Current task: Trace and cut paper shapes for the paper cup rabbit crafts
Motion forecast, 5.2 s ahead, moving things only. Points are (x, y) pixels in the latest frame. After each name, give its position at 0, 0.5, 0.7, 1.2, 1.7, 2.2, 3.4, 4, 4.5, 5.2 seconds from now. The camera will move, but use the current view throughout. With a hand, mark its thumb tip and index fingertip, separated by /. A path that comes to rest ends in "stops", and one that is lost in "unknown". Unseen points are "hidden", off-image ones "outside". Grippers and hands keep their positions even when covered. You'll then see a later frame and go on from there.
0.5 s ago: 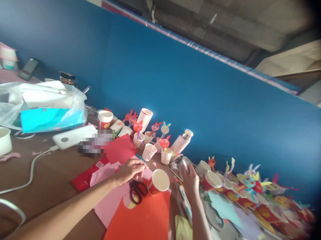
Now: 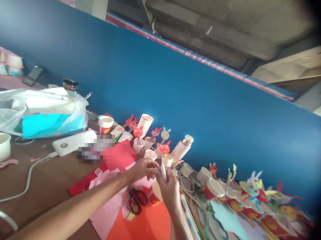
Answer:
white marker pen: (164, 171) (163, 167) (165, 167) (162, 168) (163, 169) (162, 170) (170, 185) stops
left hand: (160, 170)/(159, 168) (154, 155)/(154, 160) (154, 155)/(153, 159) (158, 159)/(156, 160) (159, 161)/(157, 163) (160, 164)/(156, 166) (150, 160)/(147, 164) stops
right hand: (157, 172)/(158, 171) (170, 174)/(165, 170) (171, 174)/(169, 174) (169, 175)/(168, 178) (170, 175)/(166, 177) (169, 175)/(164, 178) (175, 173)/(172, 174) (171, 163)/(171, 163) (169, 163)/(169, 161) (155, 160)/(157, 158)

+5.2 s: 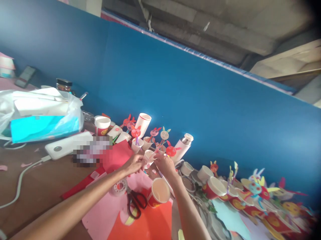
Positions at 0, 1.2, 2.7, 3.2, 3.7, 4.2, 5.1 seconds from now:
white cup with red rabbit on yellow stick: (168, 155) (159, 160) (165, 164) (164, 162) (162, 160) (161, 160) (168, 164)
right hand: (155, 160)/(156, 158) (164, 156)/(163, 154) (172, 165)/(171, 166) (171, 164)/(170, 163) (172, 167)/(171, 160) (169, 167)/(167, 162) (167, 168)/(172, 161)

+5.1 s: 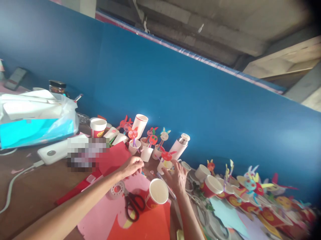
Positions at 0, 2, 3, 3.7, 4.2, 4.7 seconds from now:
red paper cup: (157, 193) (157, 193) (157, 197) (134, 157) (137, 166) (135, 168)
black scissors: (133, 205) (133, 205) (133, 205) (133, 205) (133, 205) (144, 208)
left hand: (144, 164)/(142, 167) (138, 167)/(133, 176) (149, 216)/(154, 179) (133, 168)/(134, 154) (137, 177)/(137, 157) (135, 178)/(135, 158)
right hand: (165, 168)/(170, 161) (163, 207)/(172, 179) (154, 217)/(170, 184) (148, 204)/(146, 202) (140, 211)/(138, 204) (150, 211)/(147, 207)

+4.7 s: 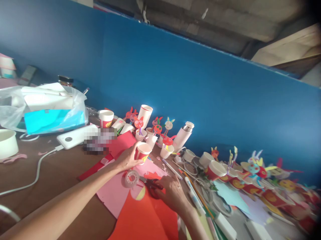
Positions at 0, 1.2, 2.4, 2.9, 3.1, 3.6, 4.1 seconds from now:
red paper cup: (143, 153) (134, 147) (131, 148) (130, 148) (127, 145) (130, 146) (129, 147)
black scissors: (153, 185) (182, 178) hidden (178, 178) (178, 178) hidden hidden
roll of tape: (132, 178) (132, 178) (132, 178) (144, 175) (155, 164) hidden hidden
left hand: (143, 160)/(142, 144) (135, 154)/(133, 136) (132, 155)/(127, 136) (132, 154)/(128, 138) (130, 150)/(126, 136) (130, 152)/(127, 135) (128, 153)/(128, 135)
right hand: (159, 188)/(155, 185) (186, 180)/(182, 174) (157, 180)/(158, 172) (142, 187)/(143, 171) (156, 171)/(152, 164) (160, 170)/(157, 168) (161, 163)/(162, 162)

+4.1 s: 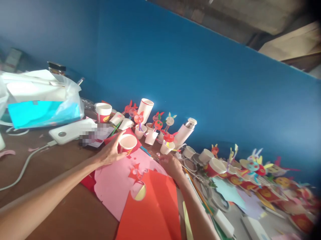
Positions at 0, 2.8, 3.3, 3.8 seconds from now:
orange paper sheet: (151, 208) (150, 210) (157, 196) (159, 171)
right hand: (160, 160)/(161, 159) (170, 178)/(169, 179) (188, 170)/(190, 171) (201, 163)/(195, 164)

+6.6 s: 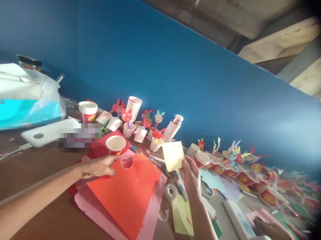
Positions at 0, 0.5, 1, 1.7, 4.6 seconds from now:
roll of tape: (171, 192) (171, 192) (171, 192) (171, 192) (129, 191)
orange paper sheet: (127, 190) (117, 207) stops
small yellow paper piece: (174, 156) (135, 186) (137, 183) (132, 194) (127, 200)
right hand: (184, 160)/(182, 157) (150, 174)/(150, 178) (150, 173)/(148, 176) (142, 183)/(142, 186) (127, 200)/(131, 182)

